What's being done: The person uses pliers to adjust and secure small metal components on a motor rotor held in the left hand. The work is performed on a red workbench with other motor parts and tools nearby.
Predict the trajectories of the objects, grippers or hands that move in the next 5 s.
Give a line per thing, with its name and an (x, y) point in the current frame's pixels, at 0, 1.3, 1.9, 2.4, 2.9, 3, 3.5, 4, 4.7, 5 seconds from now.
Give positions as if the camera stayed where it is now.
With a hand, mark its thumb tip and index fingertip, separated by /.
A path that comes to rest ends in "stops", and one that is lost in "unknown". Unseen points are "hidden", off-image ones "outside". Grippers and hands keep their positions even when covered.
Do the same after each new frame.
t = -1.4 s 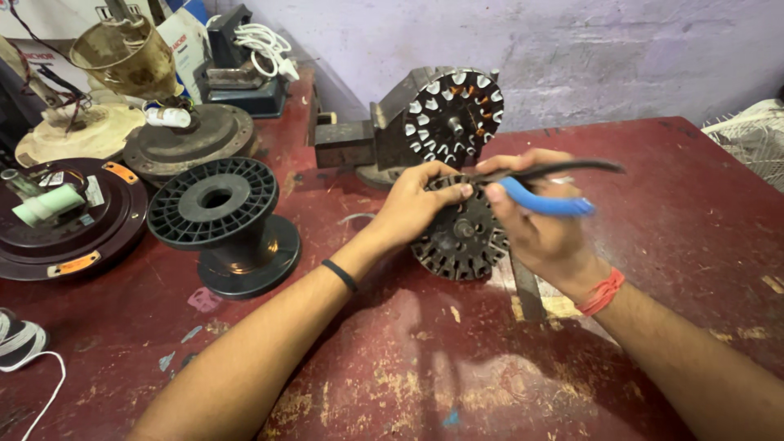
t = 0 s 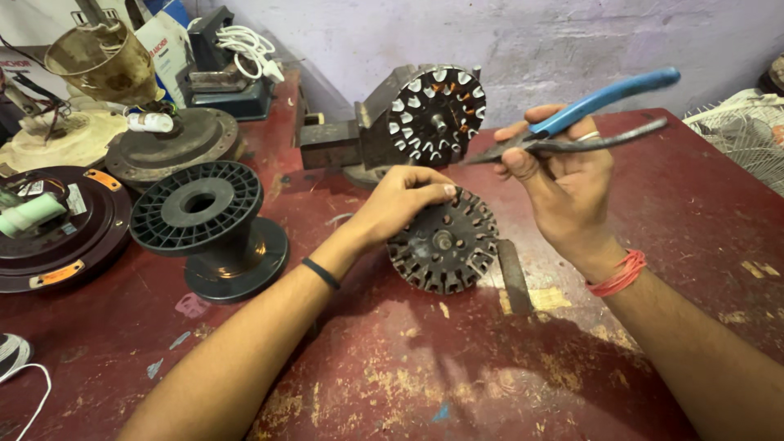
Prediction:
pliers with one blue handle: (561, 130) (529, 168) (542, 167) (535, 179) (537, 172) (560, 178) (536, 169) (554, 166) (537, 189) (538, 188)
bare slotted metal motor rotor: (442, 240) (445, 241) (444, 241) (445, 239) (452, 239) (455, 238) (453, 238) (455, 237) (458, 227) (456, 227)
left hand: (449, 191)/(455, 195) (449, 187)/(454, 195) (449, 186)/(454, 195) (450, 186)/(457, 194) (456, 205)/(454, 200) (459, 204)/(457, 199) (459, 203)/(463, 204) (437, 189)/(450, 192) (432, 180)/(451, 191) (428, 177)/(450, 192)
right hand: (512, 152)/(532, 115) (482, 191)/(501, 160) (489, 180)/(505, 151) (480, 192)/(500, 160) (489, 189)/(511, 156) (508, 188)/(521, 159) (490, 187)/(508, 160) (509, 174)/(525, 148) (488, 199)/(505, 165) (489, 196)/(508, 162)

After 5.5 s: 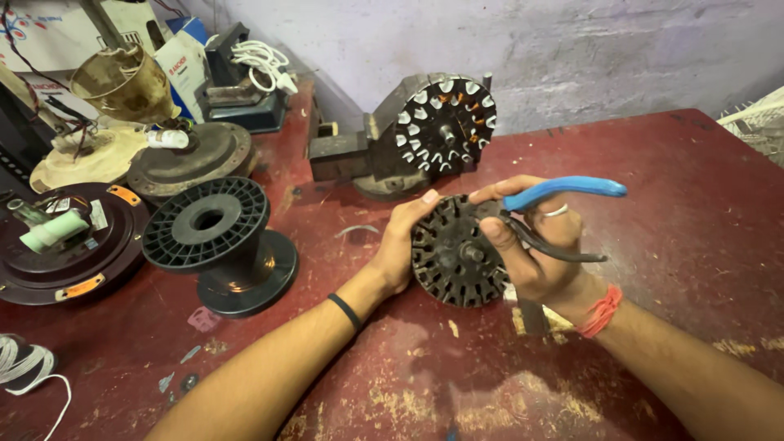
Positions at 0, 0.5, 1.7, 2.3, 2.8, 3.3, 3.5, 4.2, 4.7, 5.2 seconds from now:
pliers with one blue handle: (535, 208) (565, 210) (540, 198) (540, 206) (536, 204) (535, 199) (545, 201) (551, 202) (552, 197) (535, 203)
right hand: (485, 221)/(500, 189) (515, 219)/(528, 189) (493, 209)/(511, 180) (490, 216)/(496, 188) (482, 214)/(498, 184) (493, 212)/(505, 190) (498, 212)/(505, 183) (502, 206)/(518, 177) (500, 211)/(519, 180) (486, 218)/(503, 187)

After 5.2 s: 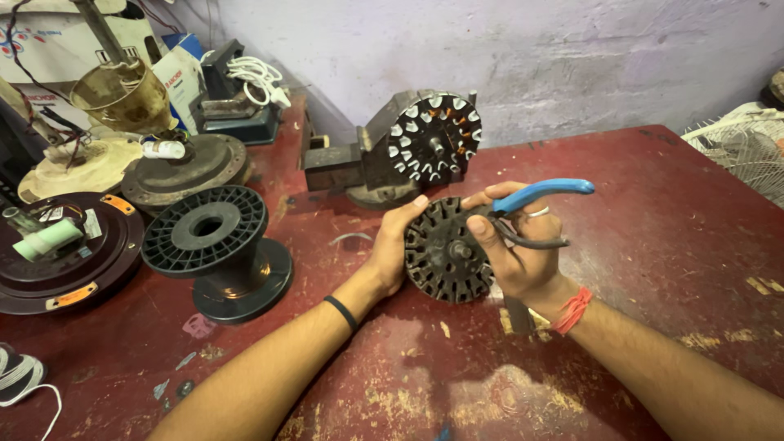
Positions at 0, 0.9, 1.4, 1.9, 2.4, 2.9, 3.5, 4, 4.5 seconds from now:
pliers with one blue handle: (519, 207) (537, 208) (512, 201) (546, 196) (541, 195) (557, 190) (561, 192) (556, 188) (530, 193)
right hand: (475, 221)/(489, 192) (491, 214)/(507, 188) (471, 210)/(486, 185) (503, 199)/(519, 174) (501, 199)/(510, 184) (512, 190)/(526, 174) (508, 194)/(525, 169) (510, 193)/(525, 171) (488, 210)/(501, 185)

